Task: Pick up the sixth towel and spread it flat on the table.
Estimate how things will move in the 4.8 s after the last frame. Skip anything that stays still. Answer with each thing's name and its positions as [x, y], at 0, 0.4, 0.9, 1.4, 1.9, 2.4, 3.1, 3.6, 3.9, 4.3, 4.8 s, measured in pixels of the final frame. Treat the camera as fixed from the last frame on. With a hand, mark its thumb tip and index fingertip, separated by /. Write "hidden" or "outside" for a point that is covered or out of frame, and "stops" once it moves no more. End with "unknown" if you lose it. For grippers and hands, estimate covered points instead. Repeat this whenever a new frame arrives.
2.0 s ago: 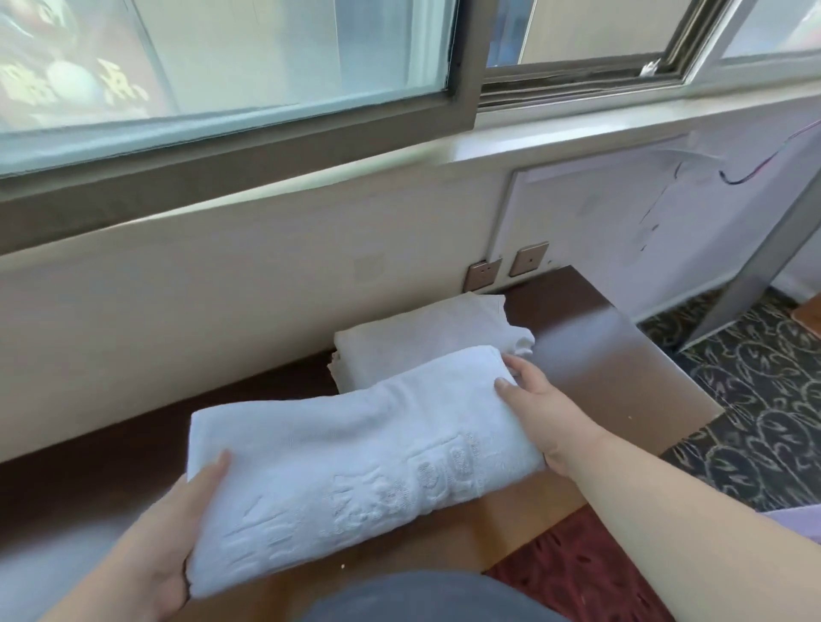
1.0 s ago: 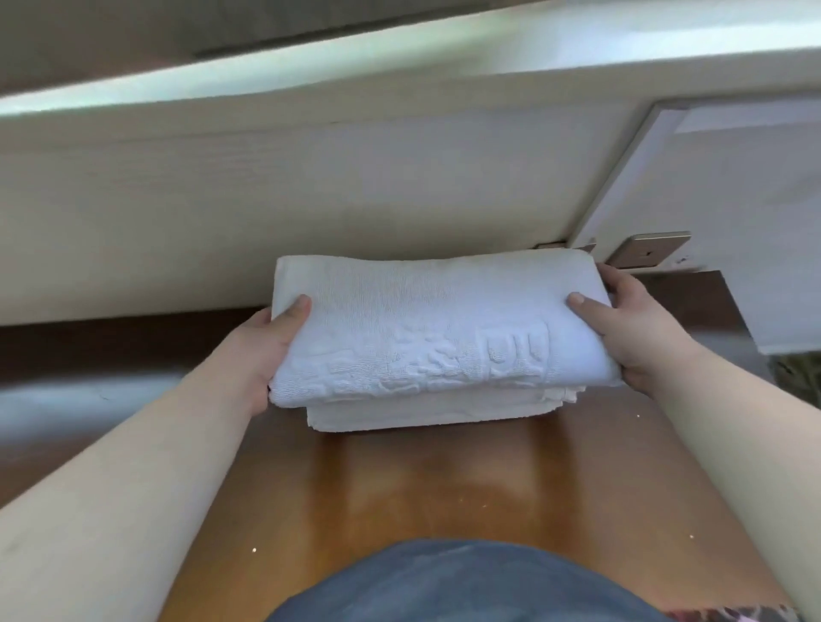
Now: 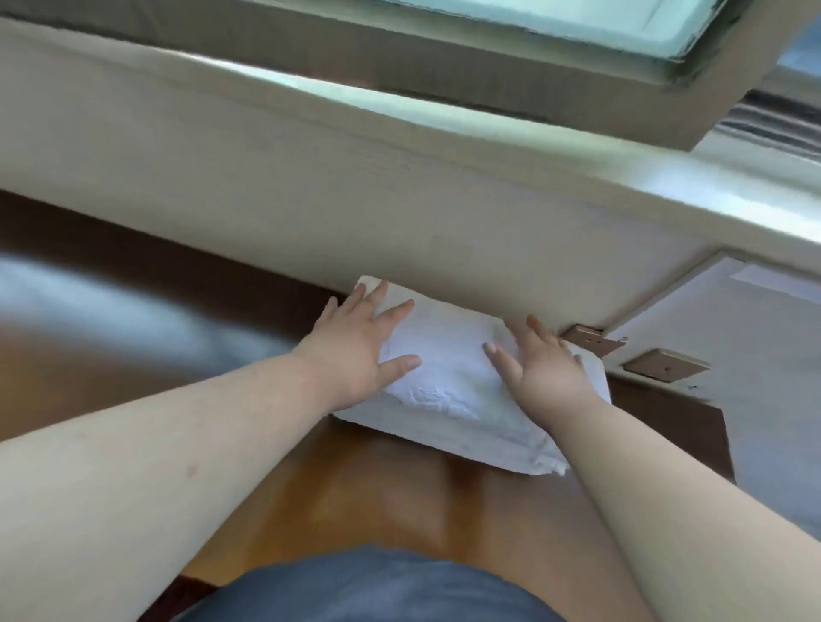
left hand: [415, 355]/[407, 296] outside unknown
right hand: [492, 341]/[508, 317] [111, 361]/[151, 296] unknown

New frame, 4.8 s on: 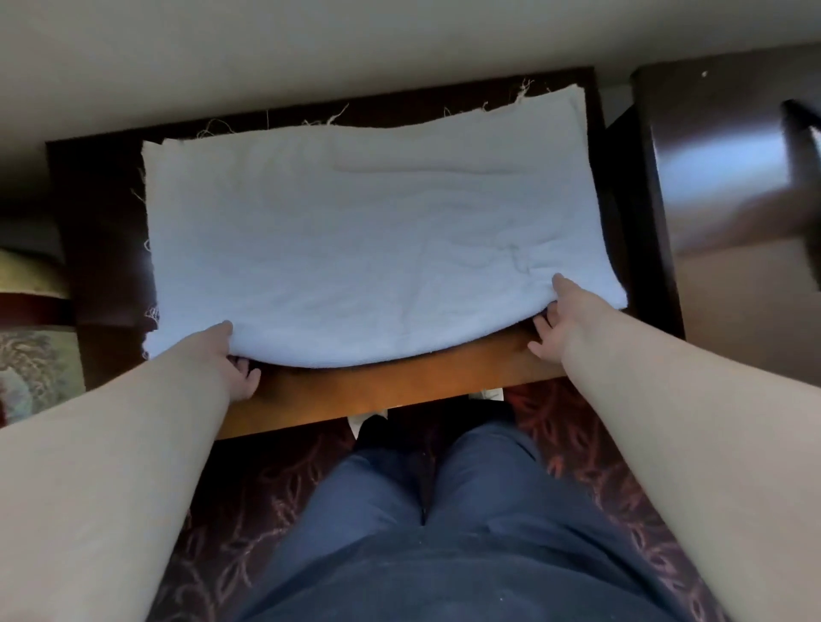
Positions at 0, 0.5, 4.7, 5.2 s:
plain white towel with frayed edges: [378, 237] [391, 217] outside outside
left hand: [241, 317]/[237, 329] [355, 122]/[320, 59] outside outside
right hand: [541, 273]/[537, 285] [507, 156]/[505, 119] outside outside

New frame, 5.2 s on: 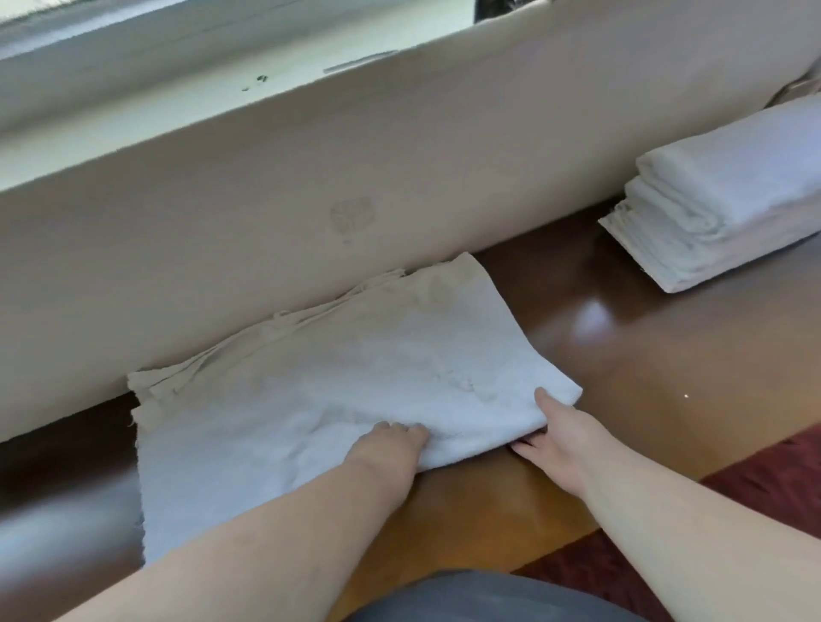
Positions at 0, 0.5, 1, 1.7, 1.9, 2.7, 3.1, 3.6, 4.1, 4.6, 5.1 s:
plain white towel with frayed edges: [346, 398] [413, 431] [402, 423] [373, 417] [342, 433] [278, 452] [292, 446] [283, 446] [280, 452] [268, 454] [244, 499]
left hand: [402, 467]/[415, 437] [464, 313]/[466, 312] [497, 285]/[487, 262] [474, 258]/[481, 253] [380, 270]/[399, 263] [144, 390]/[167, 378] [200, 397]/[176, 388] [165, 374]/[168, 374] [232, 422]/[235, 382] [200, 485]/[204, 439] [242, 534]/[186, 505]
right hand: [533, 392]/[526, 395] [574, 422]/[574, 416] [602, 426]/[598, 420] [597, 430]/[596, 428] [491, 476]/[495, 473] [188, 599]/[176, 585] [214, 607]/[201, 562] outside/[191, 552] outside/[188, 562] [346, 499]/[395, 472] [311, 430]/[333, 429]

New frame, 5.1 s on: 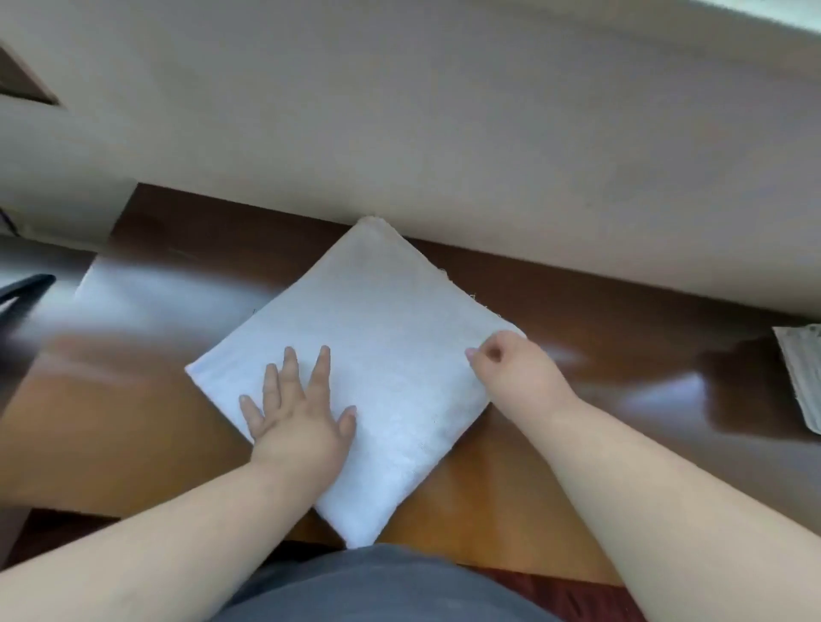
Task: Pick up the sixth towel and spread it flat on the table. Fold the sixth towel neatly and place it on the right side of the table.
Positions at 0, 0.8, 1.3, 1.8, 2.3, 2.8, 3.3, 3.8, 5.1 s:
plain white towel with frayed edges: [362, 372] [410, 405] [400, 403] [394, 394] [394, 384] [402, 316] [398, 313] [397, 306] [392, 304]
left hand: [344, 402]/[316, 346] [314, 388]/[282, 348] [273, 445]/[251, 452] [222, 510]/[244, 459] [230, 428]/[248, 397] [282, 240]/[273, 243] [287, 289]/[284, 308] [296, 279]/[278, 285] [306, 271]/[265, 277]
right hand: [468, 350]/[480, 361] [530, 476]/[552, 491] [494, 485]/[526, 439] [478, 539]/[479, 476] [525, 467]/[513, 438] [521, 282]/[538, 267] [478, 336]/[523, 319] [542, 352]/[533, 367] [498, 354]/[502, 360]

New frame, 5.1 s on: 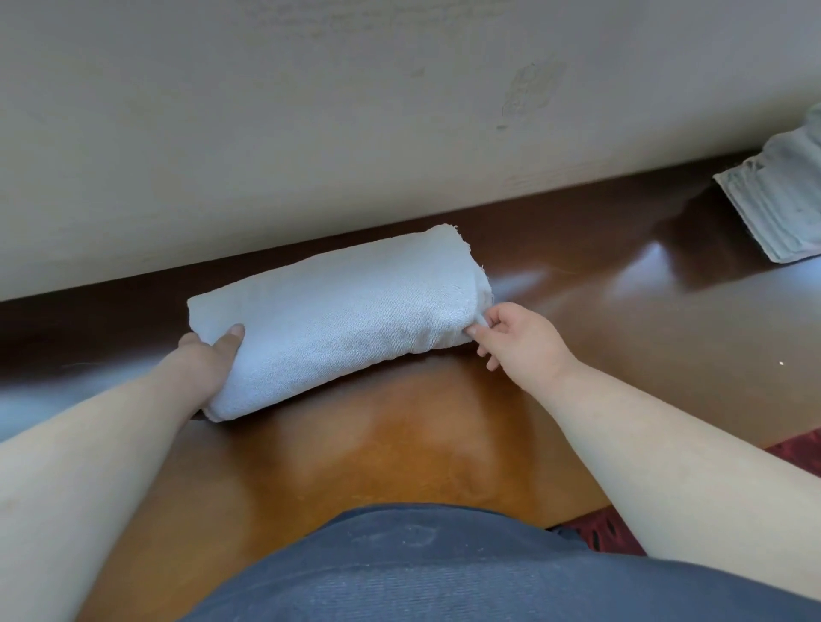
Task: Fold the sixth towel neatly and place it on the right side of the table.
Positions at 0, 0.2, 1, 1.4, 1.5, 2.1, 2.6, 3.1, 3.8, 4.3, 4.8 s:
plain white towel with frayed edges: [340, 321] [344, 322] [348, 320] [350, 340] [355, 344] [500, 369] outside outside outside outside outside
left hand: [232, 324]/[192, 346] [235, 325]/[194, 344] [319, 328]/[310, 285] [230, 342]/[182, 354] [233, 342]/[215, 366] [381, 340]/[371, 350] [807, 317]/[749, 353] outside outside outside outside
right hand: [469, 325]/[476, 329] [485, 346]/[488, 356] [370, 290]/[373, 234] [435, 303]/[474, 295] [427, 309]/[451, 324] [643, 369]/[655, 324] outside outside outside outside outside

